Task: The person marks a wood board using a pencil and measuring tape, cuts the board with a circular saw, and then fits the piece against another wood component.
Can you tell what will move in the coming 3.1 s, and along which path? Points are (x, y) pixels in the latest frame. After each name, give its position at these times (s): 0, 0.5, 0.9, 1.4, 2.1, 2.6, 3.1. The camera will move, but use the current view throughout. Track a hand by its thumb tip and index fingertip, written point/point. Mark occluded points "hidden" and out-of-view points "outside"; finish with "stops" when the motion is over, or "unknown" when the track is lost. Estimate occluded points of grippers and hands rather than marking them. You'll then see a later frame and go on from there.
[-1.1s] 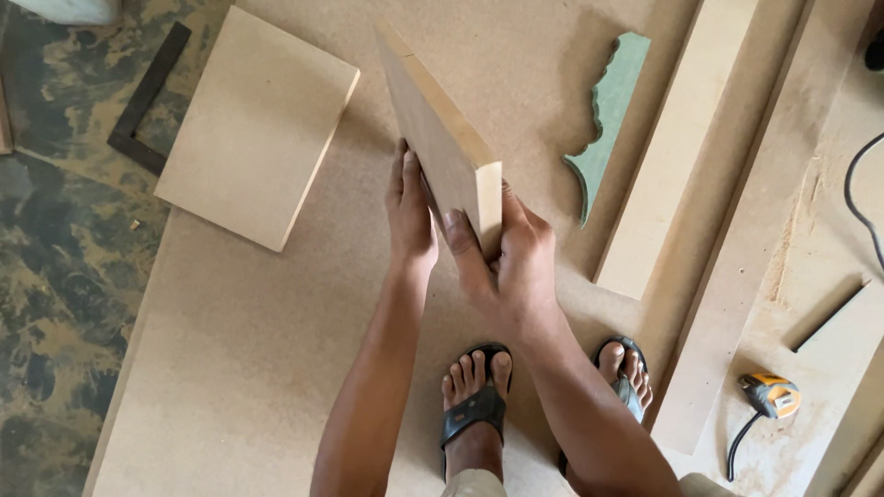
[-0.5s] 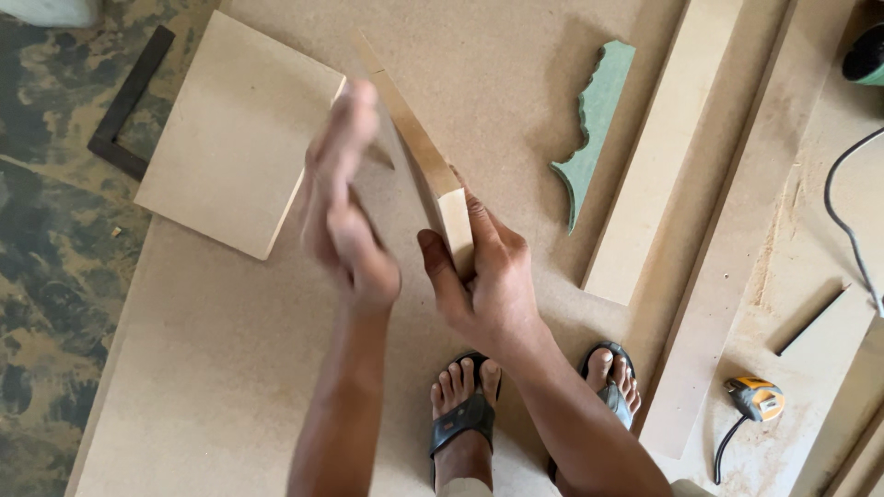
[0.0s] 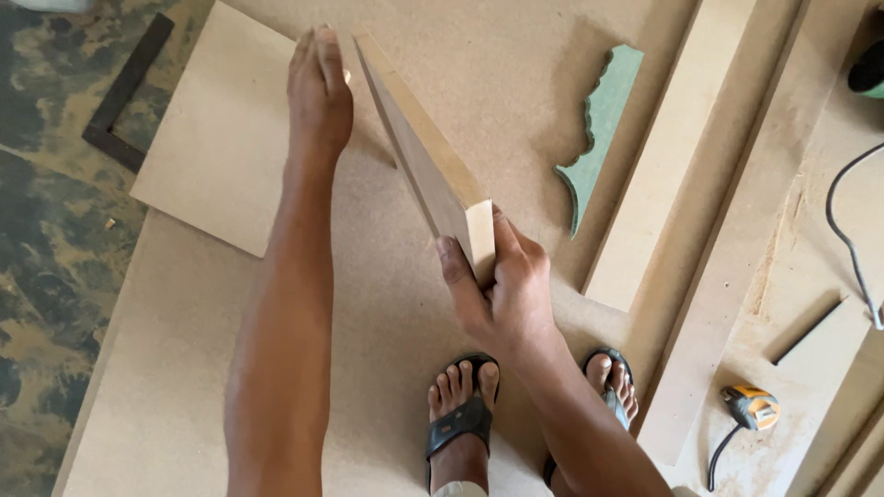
rectangular MDF board: (431, 163) (422, 158) (414, 168) (389, 187) (541, 194) (569, 233) (555, 223)
left hand: (329, 39)/(336, 25) (517, 493)/(565, 422) (360, 265)/(390, 235) (363, 256)/(382, 231) (433, 201)/(413, 172) (494, 219)/(480, 199) (487, 178)/(469, 192)
right hand: (448, 241)/(460, 219) (446, 237)/(457, 204) (463, 245)/(469, 186) (438, 292)/(423, 208) (642, 164)/(637, 159) (697, 229)/(700, 225) outside

